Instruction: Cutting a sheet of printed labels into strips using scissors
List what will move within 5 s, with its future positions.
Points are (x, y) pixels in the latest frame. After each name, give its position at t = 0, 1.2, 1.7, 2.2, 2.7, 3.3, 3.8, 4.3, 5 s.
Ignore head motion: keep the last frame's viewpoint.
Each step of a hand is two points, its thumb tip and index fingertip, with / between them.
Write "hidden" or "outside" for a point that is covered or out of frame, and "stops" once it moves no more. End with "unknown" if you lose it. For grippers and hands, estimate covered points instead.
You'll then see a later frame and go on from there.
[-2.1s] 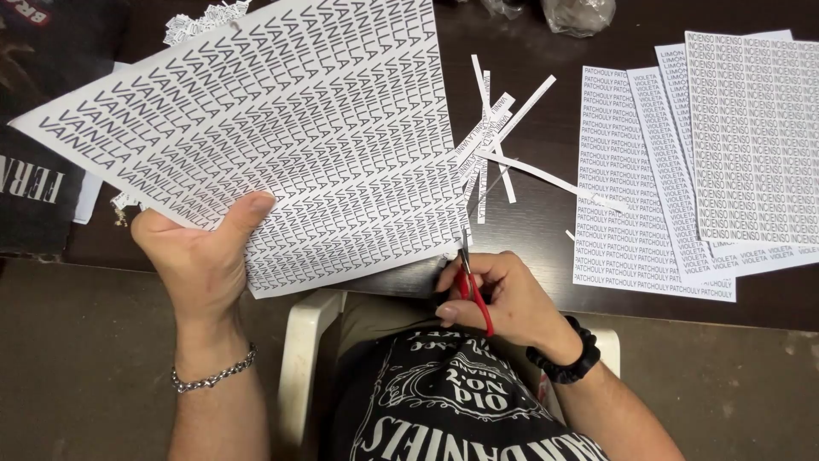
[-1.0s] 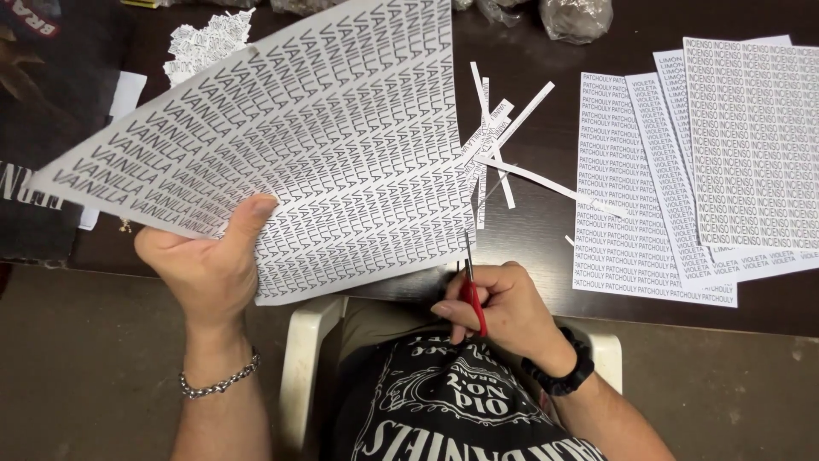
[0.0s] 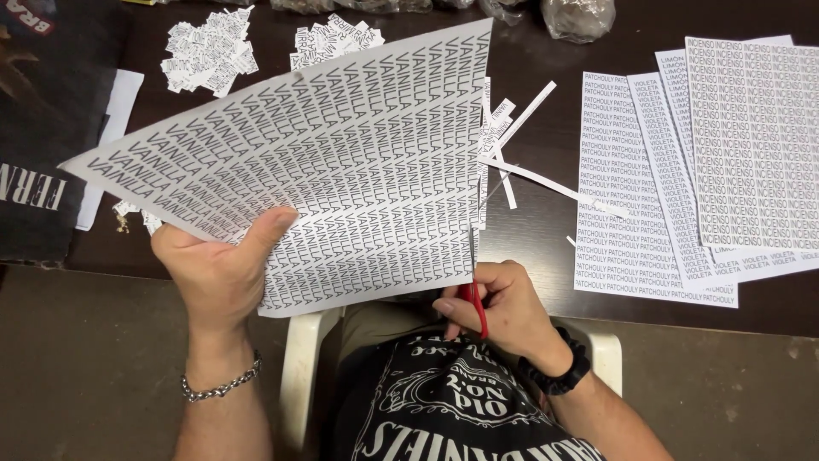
VAINILLA label sheet: (333, 179) (355, 205) (354, 205) (362, 219) (365, 229) (373, 240) (378, 248) (381, 259) (384, 271)
red-handled scissors: (473, 287) (483, 294) (479, 293) (479, 293) (482, 293) (487, 289) (490, 292) (494, 291) (500, 292)
left hand: (291, 207)/(235, 276) (306, 233)/(285, 216) (310, 237)/(290, 225) (315, 244)/(295, 234) (314, 252)/(297, 241) (320, 260)/(306, 249) (328, 267)/(312, 251) (338, 267)/(325, 247) (343, 273)/(330, 260)
right hand: (435, 306)/(440, 310) (431, 311)/(436, 299) (429, 306)/(435, 296) (432, 296)/(436, 282) (440, 295)/(445, 282) (444, 292)/(449, 279) (442, 289)/(449, 276) (443, 289)/(446, 273) (445, 286)/(449, 267)

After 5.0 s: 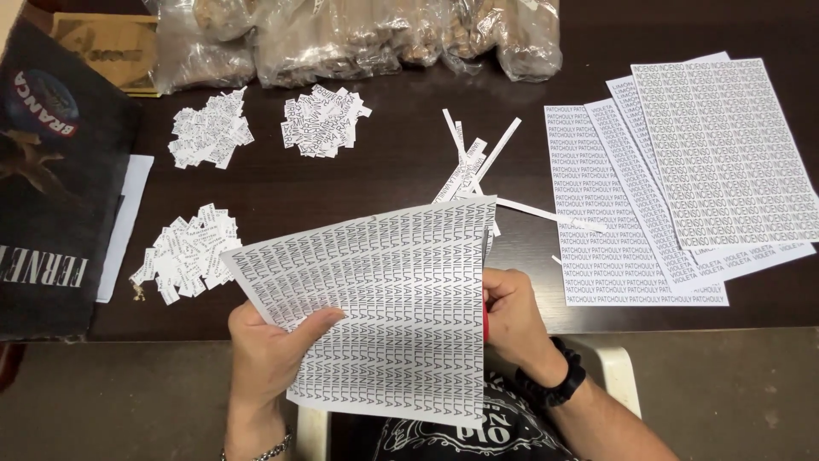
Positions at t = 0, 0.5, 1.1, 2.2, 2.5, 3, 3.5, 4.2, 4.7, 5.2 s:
VAINILLA label sheet: (377, 307) (376, 308) (378, 310) (367, 280) (373, 286) (305, 237) (286, 221) (295, 224) stops
red-handled scissors: (486, 314) (484, 309) (485, 302) (553, 205) (530, 180) (604, 196) (452, 351) (453, 340) stops
cut paper strip: hidden hidden hidden (476, 198) (497, 186) (522, 208) stops
left hand: (339, 313)/(326, 302) (337, 316)/(324, 301) (343, 316)/(329, 303) (331, 296)/(318, 296) (334, 304)/(322, 303) (284, 276)/(258, 240) (261, 252)/(203, 323) (269, 263)/(207, 330) (272, 264)/(206, 328) (276, 260)/(228, 315)
right hand: (435, 315)/(436, 297) (436, 309)/(443, 309) (439, 299)/(447, 299) (495, 216)/(514, 177) (470, 199)/(487, 144) (537, 213)/(548, 225) (426, 393)/(426, 371) (426, 374)/(425, 359) (425, 375)/(426, 360) (427, 371)/(432, 361)

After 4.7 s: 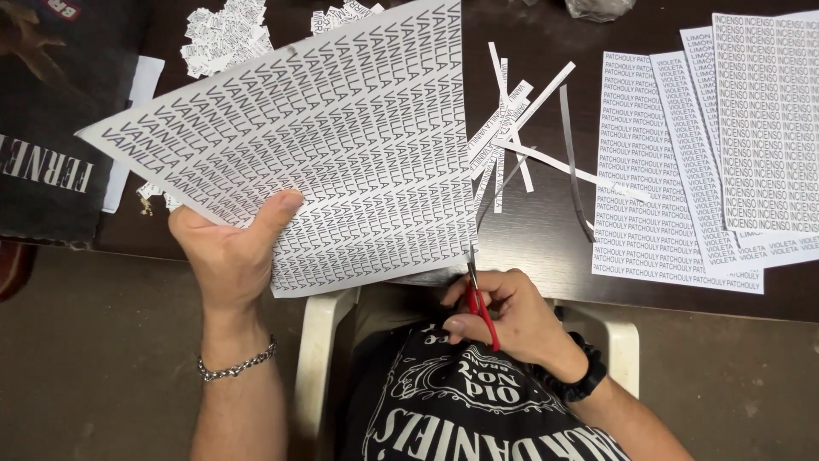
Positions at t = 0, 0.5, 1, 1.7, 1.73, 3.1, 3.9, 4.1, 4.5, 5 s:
VAINILLA label sheet: (326, 154) (329, 154) (329, 155) (348, 174) (347, 175) (375, 195) (385, 204) (390, 214) (389, 213) (396, 227)
red-handled scissors: (477, 295) (479, 292) (481, 292) (484, 290) (484, 289) (492, 281) (500, 284) (501, 288) (504, 286) (508, 281)
left hand: (296, 192)/(223, 251) (300, 188)/(248, 241) (298, 193)/(224, 257) (313, 199)/(286, 233) (313, 201)/(286, 216) (332, 216)/(297, 239) (350, 222)/(330, 215) (352, 225)/(336, 211) (346, 242)/(331, 227) (354, 245)/(339, 227)
right hand: (444, 326)/(445, 312) (446, 323)/(450, 313) (445, 316)/(453, 318) (447, 314)/(452, 314) (446, 314)/(452, 315) (447, 306)/(453, 306) (449, 304)/(459, 298) (451, 303)/(461, 296) (447, 292)/(458, 286) (449, 293)/(462, 287)

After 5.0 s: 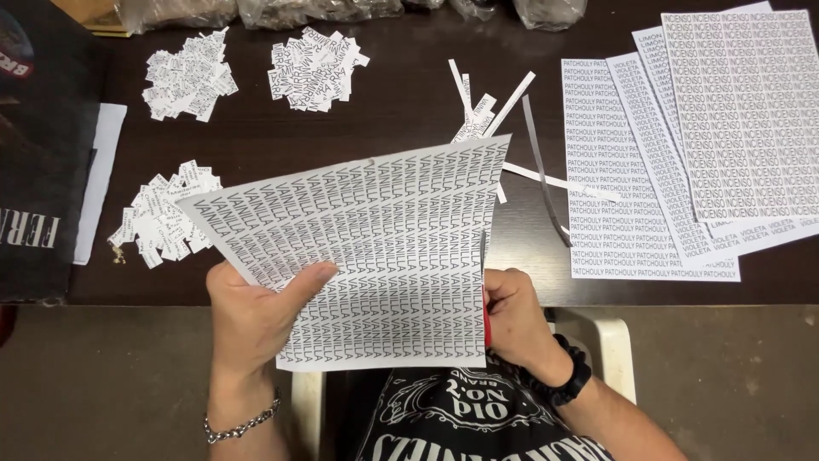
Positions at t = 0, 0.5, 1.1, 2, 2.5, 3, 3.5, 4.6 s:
VAINILLA label sheet: (371, 252) (373, 262) (380, 273) (377, 283) (379, 286) (381, 292) (381, 294) (291, 190)
red-handled scissors: (486, 297) (489, 295) (491, 292) (488, 285) (489, 284) (492, 278) (493, 273) (525, 204)
left hand: (331, 275)/(314, 259) (336, 278)/(321, 263) (344, 282)/(332, 267) (341, 287)/(330, 279) (343, 289)/(332, 279) (345, 291)/(336, 281) (346, 293)/(338, 273) (276, 231)/(257, 238)
right hand: (428, 315)/(442, 308) (432, 311)/(443, 304) (434, 305)/(449, 302) (436, 305)/(438, 286) (438, 296)/(444, 286) (446, 282)/(459, 290) (440, 282)/(442, 259) (484, 235)/(505, 223)

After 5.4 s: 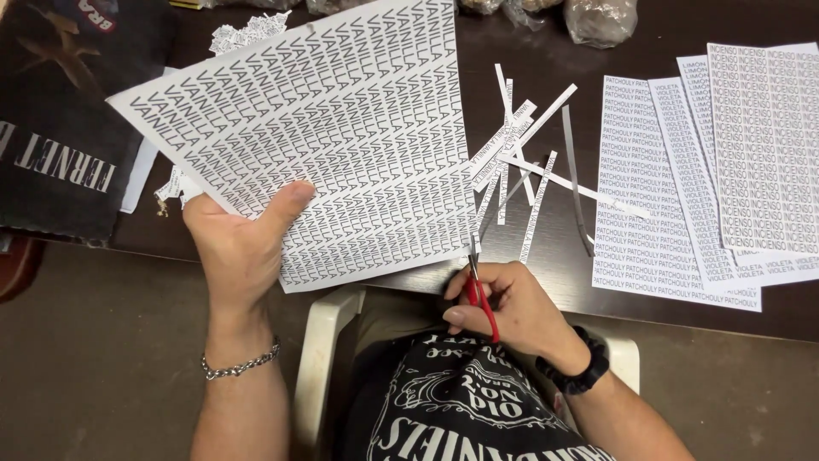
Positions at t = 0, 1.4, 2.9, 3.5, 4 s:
VAINILLA label sheet: (326, 147) (353, 158) (382, 194) (389, 208) (394, 219)
red-handled scissors: (476, 288) (484, 282) (497, 278) (499, 278) (502, 274)
left hand: (303, 193)/(289, 185) (320, 192)/(299, 169) (343, 212)/(325, 190) (352, 218)/(334, 200) (361, 225)/(343, 207)
right hand: (444, 318)/(443, 303) (445, 306)/(451, 308) (447, 302)/(452, 297) (445, 299)/(453, 288) (454, 297)/(464, 290)

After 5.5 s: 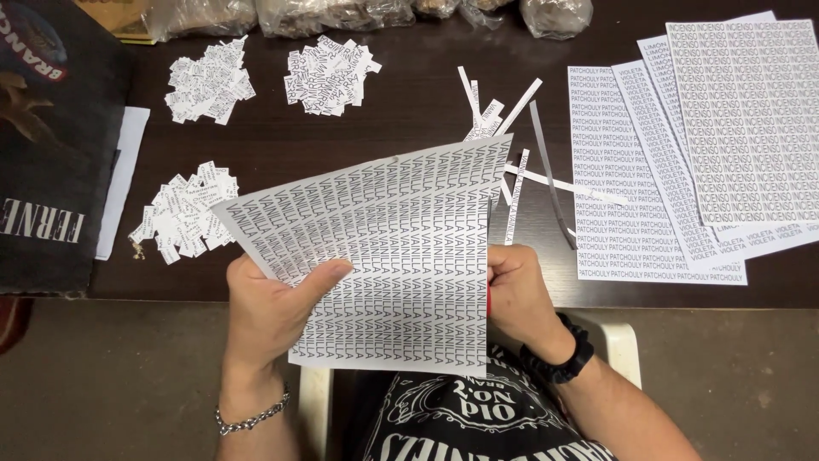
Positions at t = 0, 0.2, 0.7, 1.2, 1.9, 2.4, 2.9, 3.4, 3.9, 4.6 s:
VAINILLA label sheet: (380, 256) (380, 258) (385, 263) (386, 275) (386, 280) (359, 224) (263, 141) (282, 158) stops
red-handled scissors: (489, 274) (490, 271) (490, 270) (492, 266) (493, 258) (527, 191) (471, 305) (455, 294) stops
cut paper strip: hidden hidden hidden hidden hidden (469, 199) (429, 235) stops
left hand: (350, 259)/(336, 244) (349, 262)/(335, 245) (349, 270)/(303, 300) (354, 275)/(343, 254) (357, 277)/(347, 253) (351, 249)/(333, 243) (256, 190)/(186, 250) (278, 197)/(217, 258) (277, 202)/(209, 243) (278, 203)/(232, 207)
right hand: (443, 286)/(451, 278) (434, 286)/(445, 278) (439, 283)/(468, 292) (449, 275)/(485, 293) (440, 269)/(444, 253) (481, 195)/(486, 201) (441, 342)/(449, 328) (421, 325)/(428, 315) stops

